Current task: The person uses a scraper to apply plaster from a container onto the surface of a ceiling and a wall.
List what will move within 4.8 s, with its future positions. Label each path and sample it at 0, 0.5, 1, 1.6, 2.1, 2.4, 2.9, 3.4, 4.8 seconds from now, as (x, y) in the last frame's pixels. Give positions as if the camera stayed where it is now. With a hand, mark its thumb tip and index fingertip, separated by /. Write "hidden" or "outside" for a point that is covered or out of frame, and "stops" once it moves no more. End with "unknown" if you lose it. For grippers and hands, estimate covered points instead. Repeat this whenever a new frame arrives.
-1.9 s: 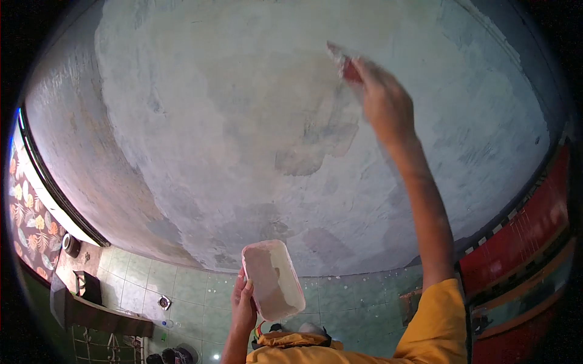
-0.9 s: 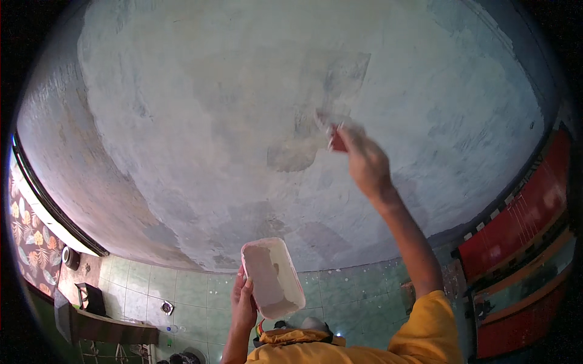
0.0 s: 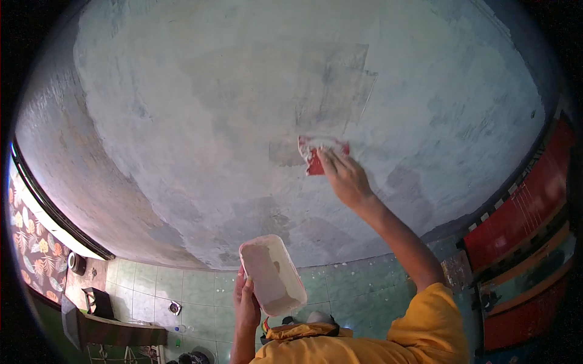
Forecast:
red plastic scraper: (321, 153) (347, 144) (351, 21) (348, 58) outside (323, 38) (348, 114) (334, 146) (325, 252)
pink rectangular plaster container: (272, 275) (275, 274) (280, 274) (280, 270) (283, 266) (274, 269) (272, 272) (276, 273) (310, 270)
left hand: (249, 277)/(245, 262) (251, 275)/(248, 260) (256, 275)/(253, 260) (256, 271)/(254, 256) (257, 271)/(259, 257) (248, 273)/(252, 260) (250, 275)/(247, 259) (252, 275)/(249, 259) (300, 277)/(281, 259)
right hand: (329, 162)/(321, 147) (357, 153)/(349, 138) (366, 40)/(353, 16) (362, 71)/(352, 52) outside (345, 46)/(330, 27) (369, 116)/(357, 101) (344, 156)/(335, 140) (329, 261)/(330, 254)

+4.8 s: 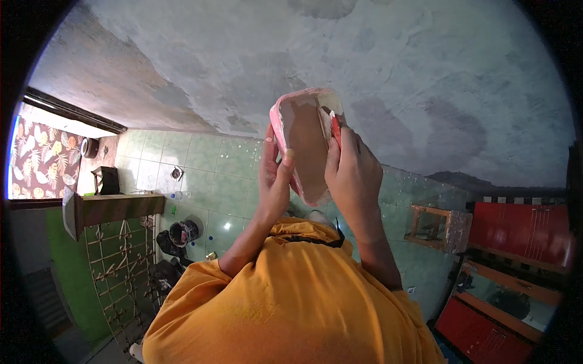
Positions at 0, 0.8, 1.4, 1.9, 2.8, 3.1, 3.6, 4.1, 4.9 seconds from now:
red plastic scraper: (332, 126) (389, 156) (393, 6) (380, 5) (366, 44) (378, 16) outside outside (382, 41)
pink rectangular plaster container: (306, 144) (342, 169) (293, 159) (246, 159) (244, 155) (250, 154) (242, 152) (245, 149) (246, 146)
left hand: (289, 149)/(275, 121) (315, 168)/(305, 148) (261, 164)/(258, 143) (216, 161)/(219, 141) (215, 153)/(220, 136) (218, 154)/(224, 135) (213, 152)/(219, 134) (213, 148)/(221, 131) (214, 145)/(226, 135)
right hand: (333, 140)/(337, 131) (405, 152)/(399, 147) (393, 28)/(400, 1) (384, 28)/(384, 2) (379, 59)/(376, 37) (378, 34)/(382, 11) (429, 15)/outside unknown

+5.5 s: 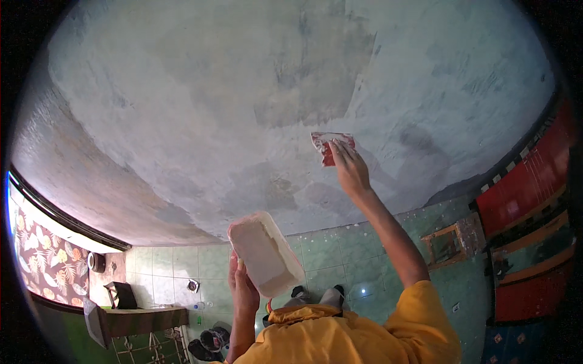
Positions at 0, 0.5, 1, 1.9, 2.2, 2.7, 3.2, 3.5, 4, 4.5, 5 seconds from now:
red plastic scraper: (332, 147) (353, 28) outside (341, 80) (329, 155) (309, 230) (341, 237) (354, 241) (394, 216) (389, 223) (382, 230)
pink rectangular plaster container: (266, 254) (268, 254) (274, 244) (268, 250) (262, 251) (273, 249) (305, 253) (330, 258) (343, 264) (346, 265) (344, 254)
left hand: (240, 260)/(239, 245) (241, 259)/(244, 245) (246, 251)/(247, 236) (243, 258)/(239, 243) (236, 259)/(234, 244) (249, 250)/(246, 232) (274, 258)/(279, 244) (302, 265)/(305, 252) (338, 257)/(306, 237) (351, 250)/(316, 230) (358, 230)/(324, 220)
right hand: (341, 151)/(333, 135) (360, 47)/(353, 23) (393, 13)/outside (347, 98)/(343, 74) (333, 163)/(328, 146) (321, 224)/(318, 220) (346, 253)/(343, 239) (352, 250)/(347, 233) (399, 207)/(400, 192) (391, 212)/(396, 192) (381, 217)/(382, 201)

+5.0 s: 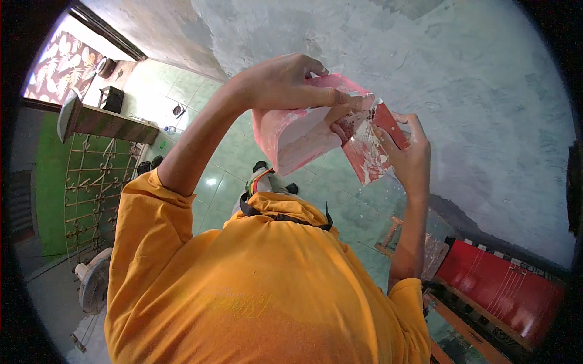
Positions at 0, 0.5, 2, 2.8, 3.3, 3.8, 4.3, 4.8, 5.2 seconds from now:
red plastic scraper: (368, 141) (322, 167) outside hidden hidden outside (454, 17) outside hidden
pink rectangular plaster container: (310, 123) (310, 122) (302, 84) (296, 91) (288, 90) (283, 89) (295, 93) (293, 91) (294, 84)
left hand: (341, 102)/(318, 79) (337, 95)/(316, 92) (283, 57)/(292, 60) (278, 66)/(286, 65) (270, 66)/(278, 65) (266, 66)/(272, 65) (280, 68)/(285, 68) (277, 68)/(284, 67) (276, 60)/(284, 61)
right hand: (377, 127)/(390, 116) (330, 153)/(339, 145) unknown

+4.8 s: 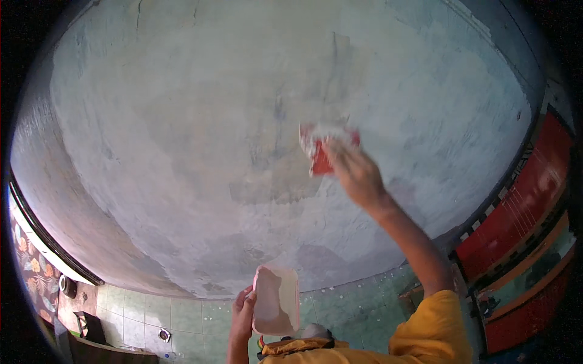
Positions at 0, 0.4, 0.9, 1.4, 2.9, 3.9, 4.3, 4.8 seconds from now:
red plastic scraper: (325, 146) (359, 21) (360, 26) (349, 101) (314, 286) (322, 275) (328, 284) (328, 288)
pink rectangular plaster container: (275, 300) (272, 296) (272, 295) (271, 299) (269, 299) (276, 306) (285, 309) (286, 300)
left hand: (253, 292)/(254, 285) (249, 288)/(251, 282) (249, 288)/(251, 281) (247, 292)/(249, 284) (245, 298)/(246, 289) (249, 301)/(250, 289) (275, 298)/(265, 288) (283, 284)/(267, 273)
right hand: (336, 158)/(328, 142) (380, 39)/(371, 14) (386, 45)/(376, 21) (361, 112)/(354, 94) (325, 283)/(320, 283) (330, 283)/(332, 276) (335, 277)/(340, 262) (334, 279)/(334, 264)

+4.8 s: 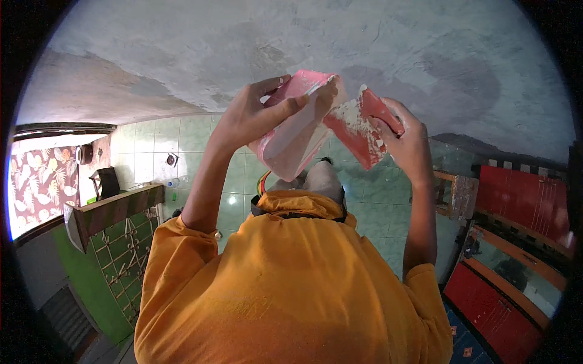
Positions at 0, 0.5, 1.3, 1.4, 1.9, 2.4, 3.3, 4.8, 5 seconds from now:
red plastic scraper: (363, 126) (313, 170) hidden hidden hidden hidden hidden hidden hidden
pink rectangular plaster container: (299, 125) (287, 128) (290, 117) (290, 115) (290, 110) (286, 115) (290, 120) (287, 120) (278, 129)
left hand: (299, 99)/(281, 80) (281, 100)/(279, 105) (261, 93)/(272, 88) (260, 91)/(272, 84) (263, 85)/(275, 82) (259, 94)/(270, 86) (264, 97)/(272, 91) (258, 102)/(265, 92) (248, 110)/(256, 99)
right hand: (376, 117)/(383, 97) (324, 158)/(322, 152) unknown

